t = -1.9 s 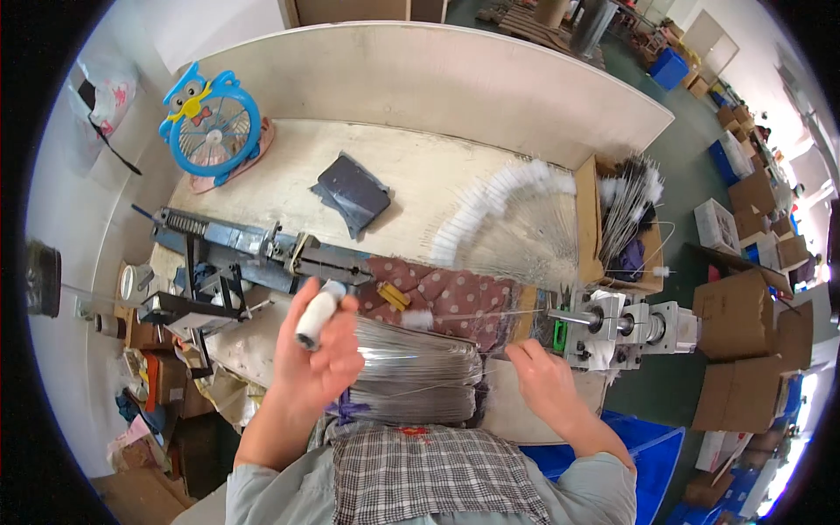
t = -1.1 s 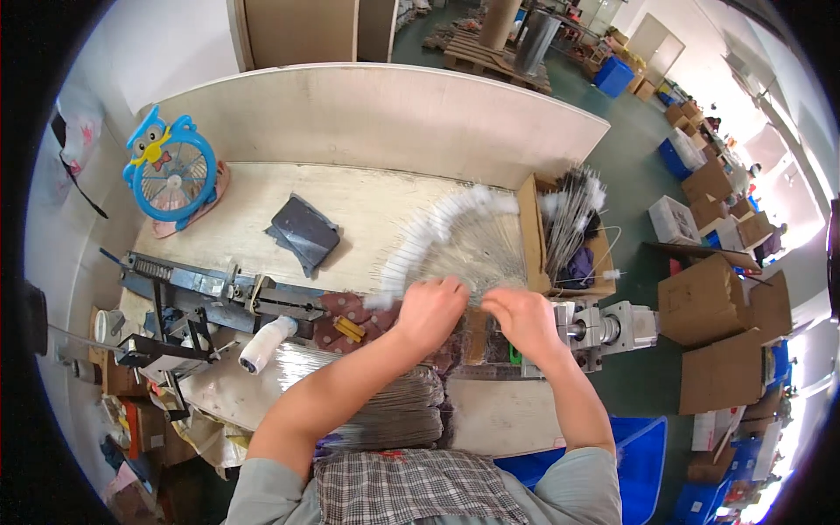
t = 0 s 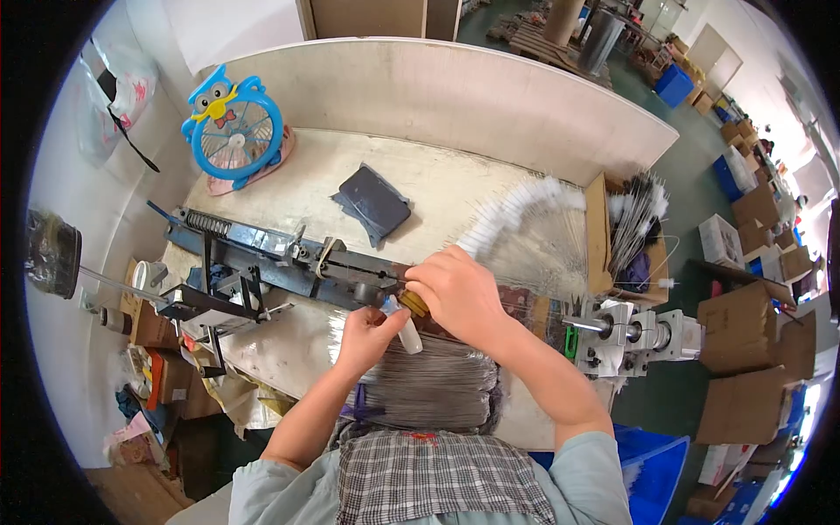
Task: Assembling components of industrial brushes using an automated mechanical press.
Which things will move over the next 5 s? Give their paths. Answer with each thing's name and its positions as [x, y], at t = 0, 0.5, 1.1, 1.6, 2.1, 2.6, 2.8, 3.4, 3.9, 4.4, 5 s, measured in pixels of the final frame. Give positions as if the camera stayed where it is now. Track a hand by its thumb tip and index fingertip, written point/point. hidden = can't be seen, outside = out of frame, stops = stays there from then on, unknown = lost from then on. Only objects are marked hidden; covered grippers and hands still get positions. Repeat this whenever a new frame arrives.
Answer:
yellow clip tool: [413, 303] [412, 311] [430, 328] [481, 302] [421, 272] [431, 285] [429, 291] hidden hidden hidden hidden
metal brush wire: [409, 282] [466, 298] [466, 298] [466, 298] hidden hidden hidden hidden hidden hidden hidden
white bristle tuft: hidden hidden hidden [465, 305] [422, 283] [407, 286] [407, 287] [409, 290] stops
left hand: [405, 311]/[397, 329] [395, 325]/[383, 314] [273, 318]/[280, 320] [458, 305]/[467, 309] [411, 290]/[420, 292] [391, 282]/[423, 285] [397, 286]/[418, 287] [415, 292]/[412, 294] [416, 293]/[419, 291] stops
right hand: [417, 288]/[415, 284] [411, 320]/[421, 315] [441, 330]/[446, 319] [494, 305]/[493, 294] [436, 277]/[439, 268] [428, 292]/[432, 275] [425, 294]/[429, 275] [437, 298]/[431, 286] stops

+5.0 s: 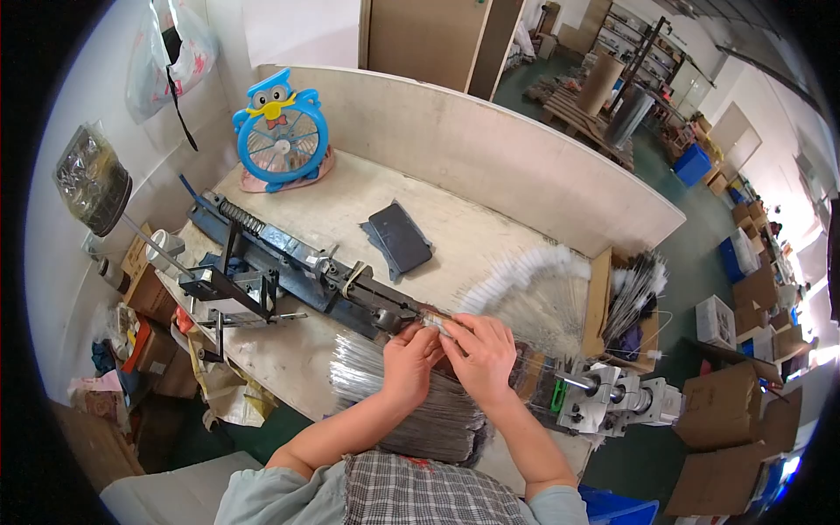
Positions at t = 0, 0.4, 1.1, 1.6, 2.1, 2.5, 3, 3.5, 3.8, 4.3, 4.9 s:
white-wrapped lever handle: [407, 355] [407, 355] [407, 355] [407, 355] [407, 355] [403, 345] [387, 348] [387, 348] [387, 348] [420, 356] [398, 346]
metal brush wire: hidden hidden [479, 342] [493, 348] [493, 348] [493, 348] [499, 346] hidden hidden hidden hidden
metal brush wire: hidden hidden hidden [498, 410] [507, 412] [509, 409] [564, 289] [522, 347] [462, 329] [469, 333] [477, 339]
white bristle tuft: [436, 324] [437, 321] [462, 327] [462, 327] [462, 327] [462, 327] [453, 335] hidden hidden hidden hidden
left hand: [431, 328]/[431, 327] [424, 325]/[429, 329] [410, 327]/[423, 326] [182, 327]/[195, 329] [319, 342]/[332, 337] [415, 322]/[424, 338] [517, 367]/[515, 362] [506, 322]/[506, 318] [466, 379]/[459, 375] [408, 338]/[409, 366] [413, 360]/[409, 352]
right hand: [448, 337]/[450, 324] [443, 334]/[449, 320] [482, 359]/[486, 355] [516, 423]/[512, 416] [524, 428]/[521, 424] [524, 428]/[521, 424] [588, 361]/[583, 351] [542, 366]/[541, 360] [464, 339]/[464, 334] [422, 322]/[424, 320] [437, 365]/[434, 351]

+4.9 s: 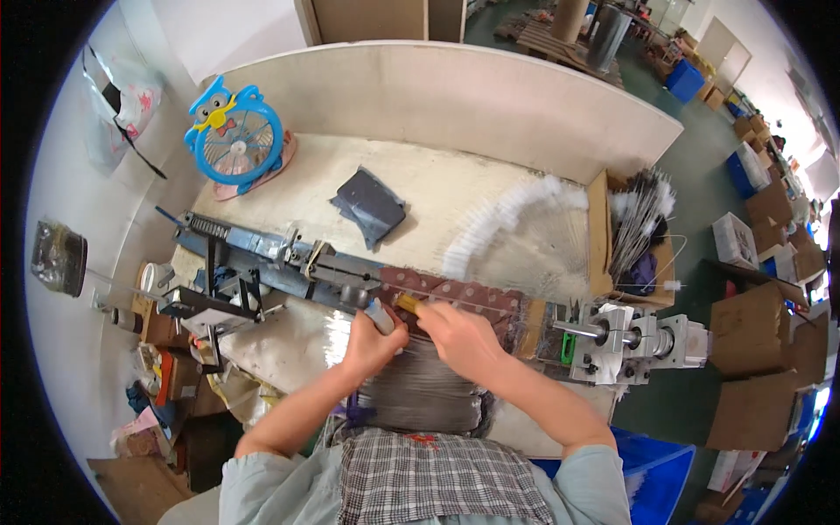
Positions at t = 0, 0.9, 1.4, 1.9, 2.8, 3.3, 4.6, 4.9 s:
yellow clip tool: [408, 304] [442, 330] [483, 306] [425, 273] [430, 293] hidden hidden [417, 301]
metal brush wire: [466, 302] [466, 302] [466, 302] hidden hidden hidden [446, 302] [459, 301]
white bristle tuft: hidden [275, 314] [460, 300] [409, 285] [405, 288] [399, 288] [406, 295] [419, 291]
left hand: [406, 329]/[399, 322] [282, 317]/[287, 320] [458, 305]/[466, 307] [407, 292]/[416, 296] [398, 289]/[414, 289] [409, 294]/[412, 291] [373, 292]/[407, 295] [367, 291]/[409, 286]
right hand: [429, 332]/[423, 317] [459, 330]/[453, 322] [496, 310]/[493, 297] [445, 281]/[445, 267] [425, 297]/[427, 276] [429, 303]/[423, 288] [451, 314]/[454, 300] [458, 315]/[461, 304]

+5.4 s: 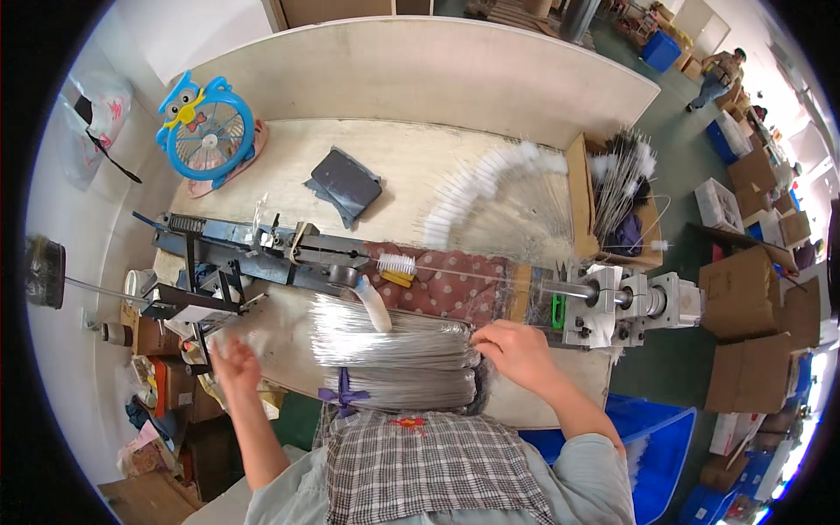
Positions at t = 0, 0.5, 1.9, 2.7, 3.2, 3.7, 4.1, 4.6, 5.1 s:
yellow clip tool: [396, 277] [396, 277] [396, 277] [383, 279] [390, 274] [404, 298] [433, 257] [427, 271] [405, 268]
metal brush wire: [462, 345] [500, 339] [481, 284] [386, 259] [454, 268] [454, 268] [454, 268] [454, 268] hidden
white bristle tuft: hidden hidden hidden hidden hidden [255, 304] [375, 305] [401, 258] [388, 261]
left hand: [211, 338]/[225, 335] [257, 341]/[264, 334] [490, 247]/[491, 234] [385, 298]/[365, 321] [386, 308]/[376, 307] [247, 308]/[258, 311] [364, 304]/[373, 305] [400, 269]/[411, 268] [377, 263]/[404, 274]
right hand: [480, 347]/[477, 338] [522, 349]/[510, 340] [527, 286]/[529, 279] [376, 268]/[383, 266] [403, 293]/[397, 277] [412, 298]/[410, 289] [448, 266]/[441, 251] [447, 272]/[446, 262] [408, 260]/[407, 261]

